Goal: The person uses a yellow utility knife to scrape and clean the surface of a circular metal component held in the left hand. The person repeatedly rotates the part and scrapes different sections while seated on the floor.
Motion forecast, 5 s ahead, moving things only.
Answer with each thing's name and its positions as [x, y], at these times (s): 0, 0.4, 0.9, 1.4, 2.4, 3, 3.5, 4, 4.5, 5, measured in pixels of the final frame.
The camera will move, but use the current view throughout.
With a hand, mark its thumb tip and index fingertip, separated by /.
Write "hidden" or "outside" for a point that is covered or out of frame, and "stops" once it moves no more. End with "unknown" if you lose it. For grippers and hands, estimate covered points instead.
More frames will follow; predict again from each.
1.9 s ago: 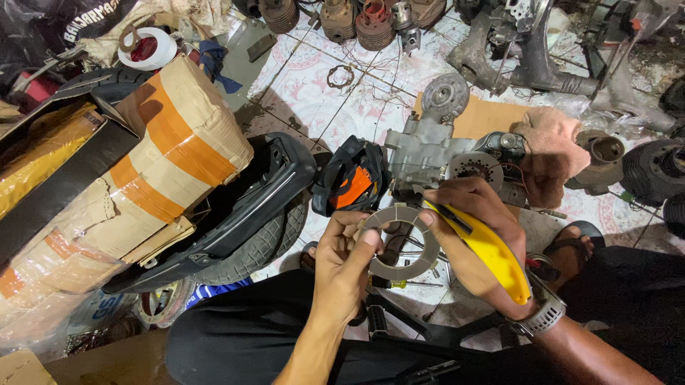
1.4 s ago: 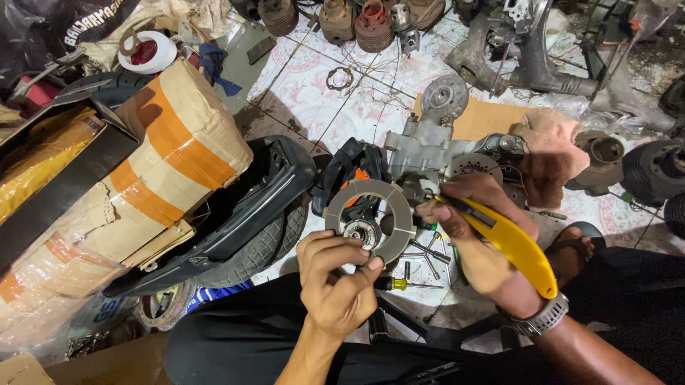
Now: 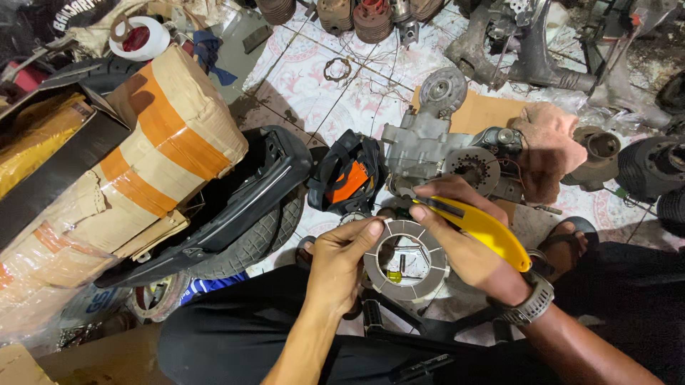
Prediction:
round metal clutch plate: [405, 259] [412, 258] [414, 256] [418, 263] [347, 293] stops
yellow utility knife: [478, 227] [477, 218] [484, 216] [492, 222] [468, 255] [455, 259] stops
left hand: [379, 227]/[386, 218] [379, 230]/[388, 219] [383, 229]/[396, 224] [391, 238]/[399, 233] [358, 259]/[363, 256] [364, 266]/[358, 264] stops
right hand: [415, 211]/[418, 194] [418, 204]/[424, 183] [425, 205]/[427, 184] [425, 208]/[427, 189] [429, 282]/[425, 252] [412, 294]/[399, 263] [408, 292]/[397, 268] stops

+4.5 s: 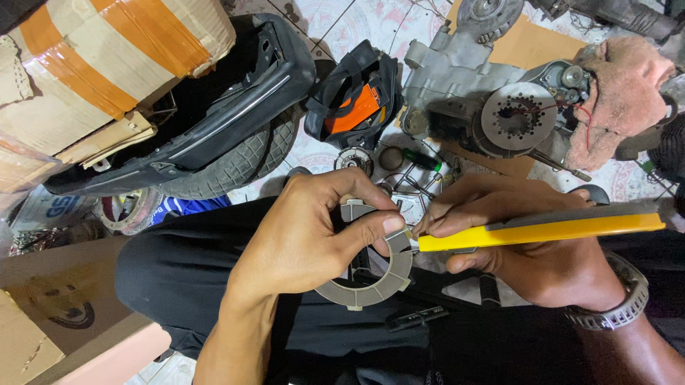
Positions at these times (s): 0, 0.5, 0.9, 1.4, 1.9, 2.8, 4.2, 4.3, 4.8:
round metal clutch plate: [363, 261] [363, 260] [363, 261] [383, 221] [416, 231] [408, 228] stops
yellow utility knife: [535, 230] [536, 228] [537, 231] [594, 230] [570, 265] [525, 255] [530, 258] [532, 258] [522, 260]
left hand: [400, 218]/[391, 215] [400, 220]/[391, 216] [400, 218]/[391, 215] [378, 177]/[383, 163] [384, 194]/[403, 198] [379, 200]/[380, 230] [381, 197]/[379, 224] [381, 196]/[375, 225] [381, 196]/[381, 221]
right hand: [446, 263]/[434, 230] [448, 262]/[434, 229] [443, 262]/[433, 234] [497, 224]/[514, 189] [465, 231]/[478, 201] [443, 213]/[447, 198] [444, 224]/[450, 196] [444, 222]/[455, 196] [440, 227]/[448, 197]

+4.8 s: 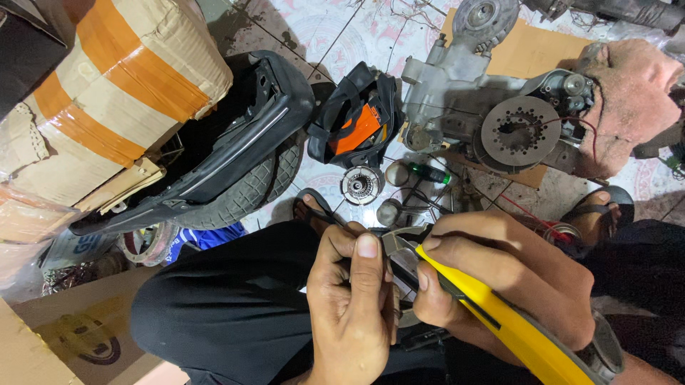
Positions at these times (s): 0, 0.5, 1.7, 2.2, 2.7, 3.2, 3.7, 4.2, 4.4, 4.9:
yellow utility knife: [506, 320] [508, 317] [519, 321] [519, 322] [540, 307] [527, 312] [521, 310] [522, 318] [520, 320] [528, 265]
left hand: [368, 244]/[370, 268] [370, 242]/[368, 268] [374, 243]/[372, 269] [374, 243]/[376, 267] [371, 243]/[370, 266] [372, 243]/[372, 267] [371, 242]/[370, 267] [375, 238]/[375, 264] [375, 237]/[376, 263] [386, 231]/[368, 255]
right hand: [423, 282]/[428, 252] [425, 278]/[434, 249] [428, 273]/[435, 251] [427, 281]/[433, 254] [432, 275]/[436, 245] [430, 274]/[434, 248] [428, 278]/[435, 243] [426, 275]/[428, 252] [428, 275]/[425, 251] [456, 205]/[447, 174]

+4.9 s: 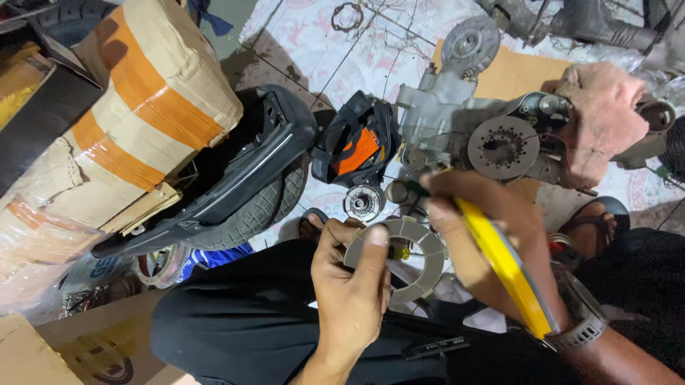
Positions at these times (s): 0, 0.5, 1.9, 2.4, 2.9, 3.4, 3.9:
round metal clutch plate: [397, 261] [402, 261] [380, 255] stops
yellow utility knife: [498, 257] [531, 284] [439, 309] [433, 305] [430, 304] [430, 307] [423, 307]
left hand: [376, 232]/[362, 254] [362, 236]/[357, 251] [349, 243]/[347, 257] stops
right hand: [435, 208]/[427, 182] [485, 225]/[466, 168] [393, 277]/[398, 260] [390, 278]/[398, 258] [390, 277]/[395, 258] [389, 276]/[393, 260] [383, 273]/[391, 260]

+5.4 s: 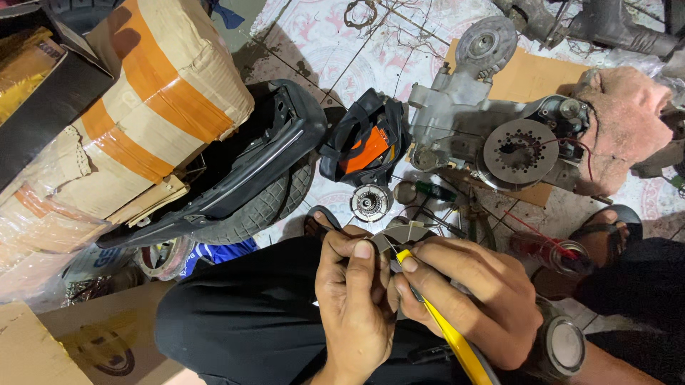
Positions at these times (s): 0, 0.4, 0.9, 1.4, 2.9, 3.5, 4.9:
round metal clutch plate: [394, 262] [393, 259] [407, 269] [400, 265] [395, 263] [398, 264] [405, 271]
yellow utility knife: [441, 319] [438, 314] [484, 296] [484, 321] [453, 315] [453, 319] [511, 325]
right hand: [401, 283]/[410, 271] [397, 277]/[406, 264] [433, 257]/[447, 218] [418, 287]/[426, 260] [405, 282]/[415, 262] [407, 278]/[418, 262] [450, 284]/[460, 263]

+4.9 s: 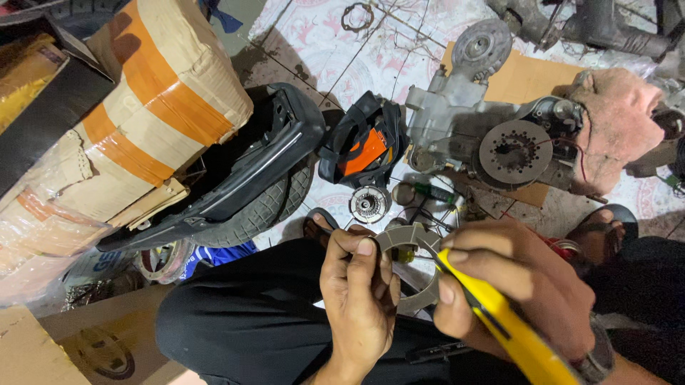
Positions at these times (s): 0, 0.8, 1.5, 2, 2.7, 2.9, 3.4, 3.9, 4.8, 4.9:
yellow utility knife: [503, 319] [474, 321] [482, 325] [478, 320] [478, 316] [476, 316] [474, 316] [491, 317] [486, 317] [483, 320]
right hand: [445, 281]/[454, 260] [409, 273]/[412, 258] [412, 282]/[415, 267] [411, 275]/[411, 257] [410, 272]/[414, 254] [412, 273]/[414, 257] [413, 273]/[416, 262] [420, 272]/[423, 253] [415, 270]/[417, 255] [417, 274]/[420, 263]

